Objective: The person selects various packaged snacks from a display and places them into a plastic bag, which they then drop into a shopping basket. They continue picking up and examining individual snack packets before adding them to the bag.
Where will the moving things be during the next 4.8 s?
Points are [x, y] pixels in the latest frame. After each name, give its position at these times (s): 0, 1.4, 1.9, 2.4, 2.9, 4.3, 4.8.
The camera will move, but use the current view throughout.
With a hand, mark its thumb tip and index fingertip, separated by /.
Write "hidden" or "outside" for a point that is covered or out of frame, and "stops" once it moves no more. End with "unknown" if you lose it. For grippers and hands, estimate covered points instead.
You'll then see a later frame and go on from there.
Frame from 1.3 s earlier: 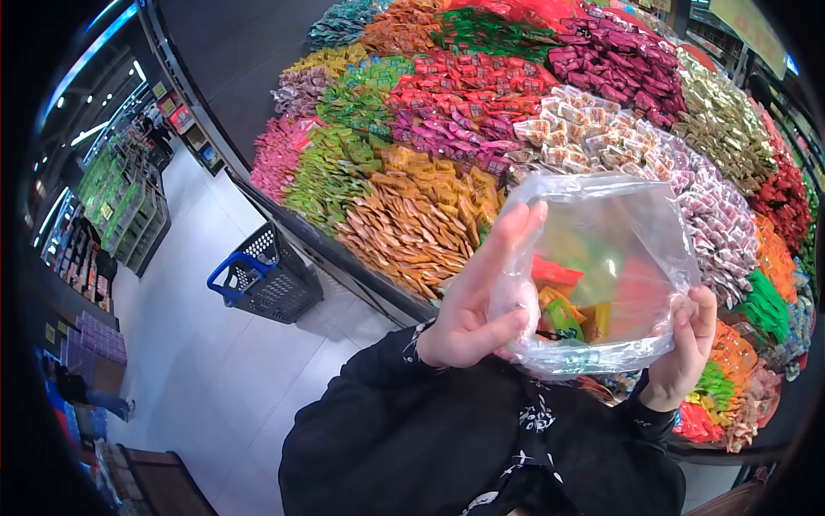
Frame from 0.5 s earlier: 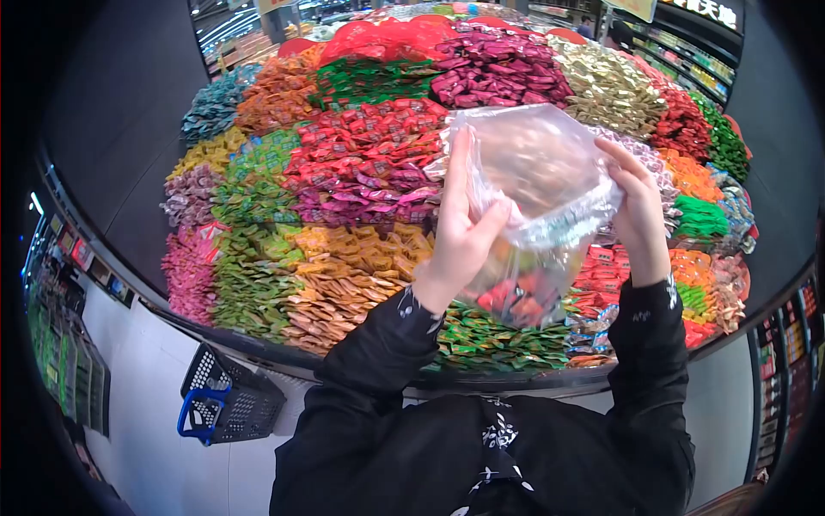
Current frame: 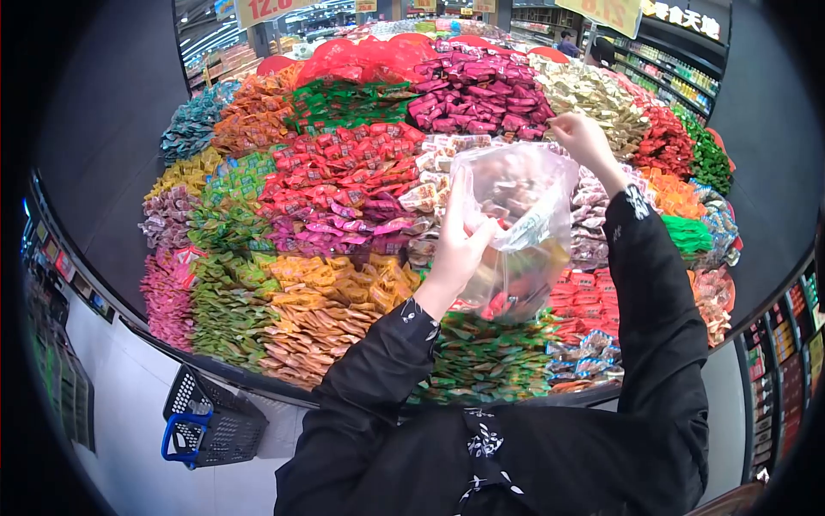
clear plastic snack bag: [512, 232] [511, 246] [515, 270] [586, 239] [680, 269] [665, 237] [665, 237]
magenta snack packets: [543, 129] [512, 215] [539, 244] [597, 244] [685, 273] [667, 236] [668, 237]
left hand: [493, 225]/[464, 171] [487, 236]/[443, 183] [482, 277]/[447, 236] [547, 250]/[528, 192] [669, 283]/[642, 225] [652, 232]/[642, 210] [653, 235]/[641, 211]
right hand: [554, 128]/[554, 126] [525, 193]/[516, 187] [568, 235]/[565, 241] [632, 232]/[625, 188] [708, 250]/[702, 210] [602, 98]/[598, 94] [616, 87]/[614, 84]

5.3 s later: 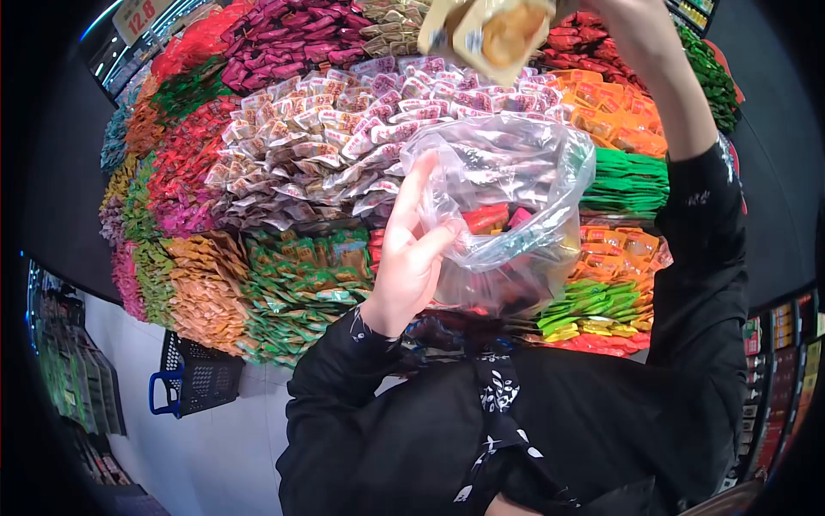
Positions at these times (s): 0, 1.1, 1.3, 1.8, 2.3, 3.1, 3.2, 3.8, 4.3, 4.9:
clear plastic snack bag: [500, 217] [579, 267] [690, 290] [726, 257] [707, 240] [695, 229] [698, 234] [705, 259] [700, 265] [771, 267]
gold snack packets: [490, 31] [582, 265] [689, 292] [697, 265] [701, 250] [694, 234] [698, 236] [708, 239] [716, 242] hidden
red and black snack packets: hidden hidden hidden hidden [676, 49] [701, 145] [702, 159] [702, 252] [700, 253] hidden
left hand: [456, 226]/[429, 157] [523, 289]/[491, 182] [673, 324]/[643, 193] [723, 279]/[710, 216] [691, 253]/[675, 197] [677, 250]/[657, 194] [682, 254]/[661, 197] [693, 276]/[678, 221] [692, 277]/[683, 223] [780, 271]/[782, 214]
right hand: outside [638, 239]/[636, 220] [721, 248]/[726, 236] [744, 205]/[745, 201] [679, 50]/[674, 40] [687, 7]/outside [727, 37]/[726, 31] [718, 204]/[714, 186] [723, 256]/[711, 221] [786, 241]/[789, 210]

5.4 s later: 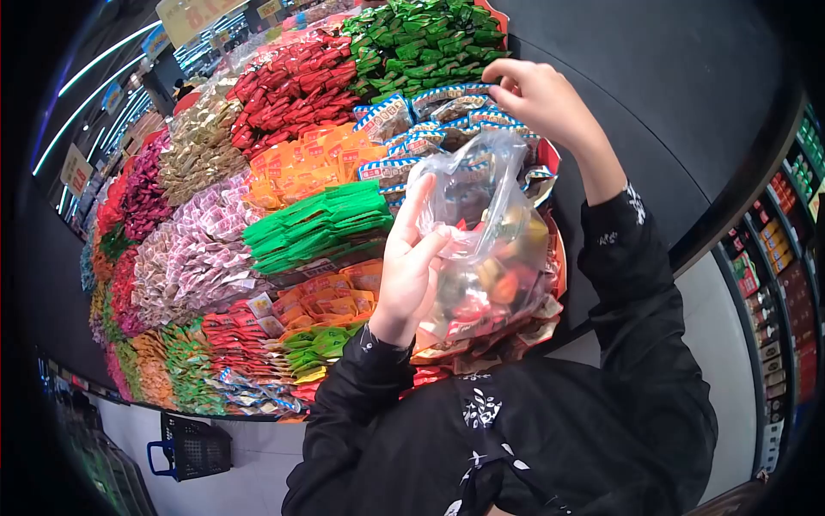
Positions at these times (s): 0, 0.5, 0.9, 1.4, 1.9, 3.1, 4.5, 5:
clear plastic snack bag: [480, 243] [460, 224] [456, 204] [450, 218] [457, 251] [493, 452] outside [232, 489]
gold snack packets: hidden hidden [465, 190] [464, 204] hidden [511, 455] hidden hidden
red and black snack packets: hidden [443, 220] [442, 212] [445, 224] [437, 242] hidden hidden hidden
green and black snack packets: hidden [430, 18] [423, 18] [434, 72] [456, 201] [463, 478] hidden hidden
left hand: [450, 233]/[429, 177] [426, 246]/[413, 196] [425, 243]/[414, 194] [427, 252]/[391, 195] [429, 274]/[390, 215] [385, 478]/[376, 449] outside outside/[184, 502]
right hand: [496, 90]/[491, 79] [435, 25]/[424, 13] [428, 25]/[425, 18] outside [486, 156]/[482, 151] [654, 351]/[665, 316] outside [230, 488]/[223, 485]

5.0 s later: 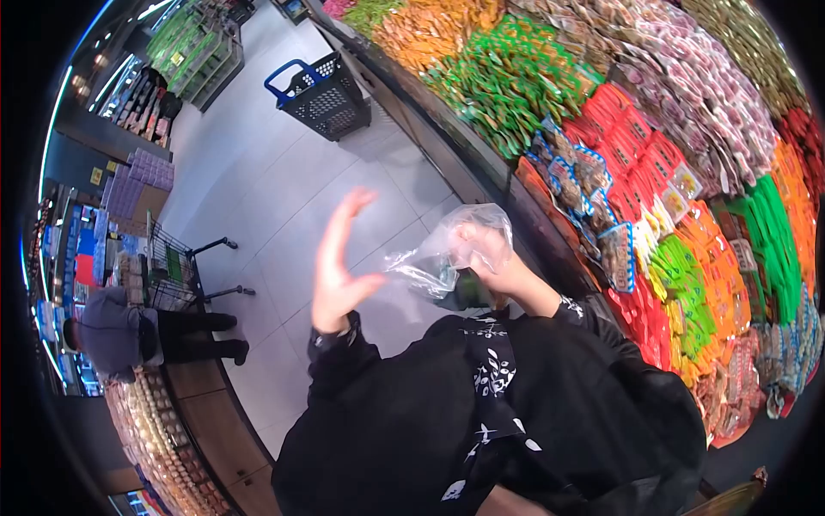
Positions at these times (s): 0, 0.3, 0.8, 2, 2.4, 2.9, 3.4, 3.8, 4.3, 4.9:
clear plastic snack bag: [458, 261] [444, 258] [384, 225] [302, 137] [278, 101] [278, 60] [305, 85] [312, 98] [329, 89] [345, 94]
left hand: [391, 279]/[350, 199] [425, 247]/[419, 209] [326, 169]/[337, 160] [255, 82]/[257, 80] [235, 49]/[235, 48] [245, 22]/[245, 19] [277, 43]/[281, 38] [283, 49]/[284, 45] [298, 56]/[302, 48] [288, 60]/[292, 58]
right hand: [459, 259]/[443, 238] [397, 235]/[389, 224] [303, 161]/[289, 152] [251, 59]/[249, 61] [237, 40]/[234, 41] [244, 26]/[243, 15] [268, 46]/[276, 37] [280, 49]/[283, 52] [305, 53]/[307, 54] [318, 59]/[322, 60]

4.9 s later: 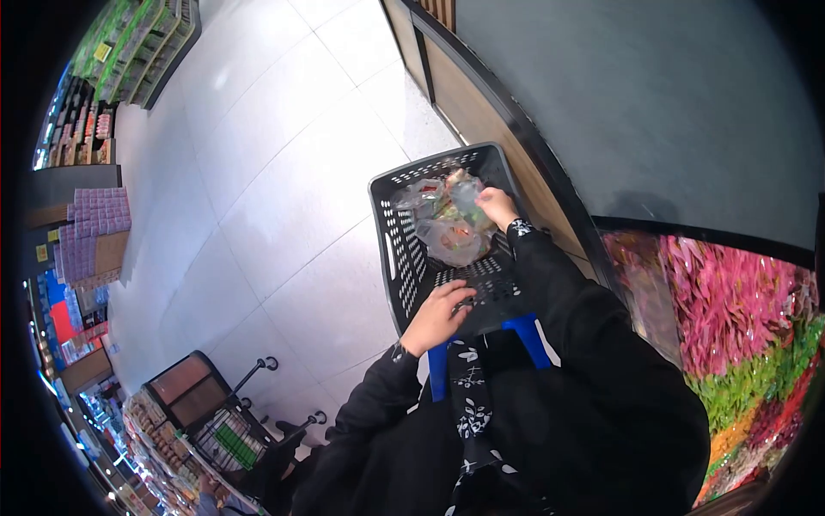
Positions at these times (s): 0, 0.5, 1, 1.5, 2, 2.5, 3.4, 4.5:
black shopping basket with blue handle: [451, 243] [463, 259] [474, 286] [463, 296] [424, 286] [446, 315] [545, 388] [573, 453]
left hand: [467, 308]/[473, 291] [477, 402]/[488, 389] [501, 421]/[483, 411] [451, 429]/[437, 415] [309, 360]/[302, 353] [337, 325]/[334, 314] [542, 409]/[540, 386] [572, 481]/[583, 468]
right hand: [475, 198]/[479, 197] [526, 389]/[531, 373] [511, 420]/[524, 409] [459, 435]/[472, 421] [301, 368]/[312, 366] [318, 325]/[323, 327] [507, 395]/[508, 389] [566, 471]/[562, 477]

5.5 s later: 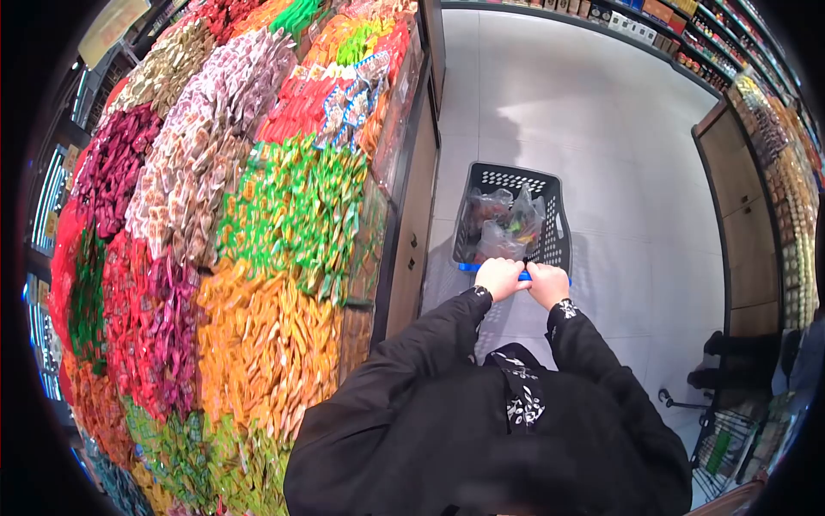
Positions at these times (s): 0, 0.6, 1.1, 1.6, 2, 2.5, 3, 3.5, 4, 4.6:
black shopping basket with blue handle: [512, 224] [503, 141] [497, 89] [487, 63] [482, 61] [499, 48] [531, 46] [558, 54] [552, 46] [530, 38]
left hand: [528, 286]/[514, 273] [536, 192]/[522, 184] [529, 120]/[516, 115] [529, 82]/[518, 83] [540, 69]/[531, 77] [552, 46]/[546, 53] [577, 41]/[572, 52] [590, 32]/[586, 42] [572, 25]/[573, 36] [547, 27]/[553, 36]
right hand: [529, 278]/[534, 275] [534, 186]/[539, 183] [529, 120]/[529, 116] [527, 85]/[525, 81] [537, 73]/[538, 68] [550, 59]/[550, 58] [573, 49]/[569, 49] [587, 41]/[583, 42] [563, 26]/[560, 24] [536, 30]/[533, 30]

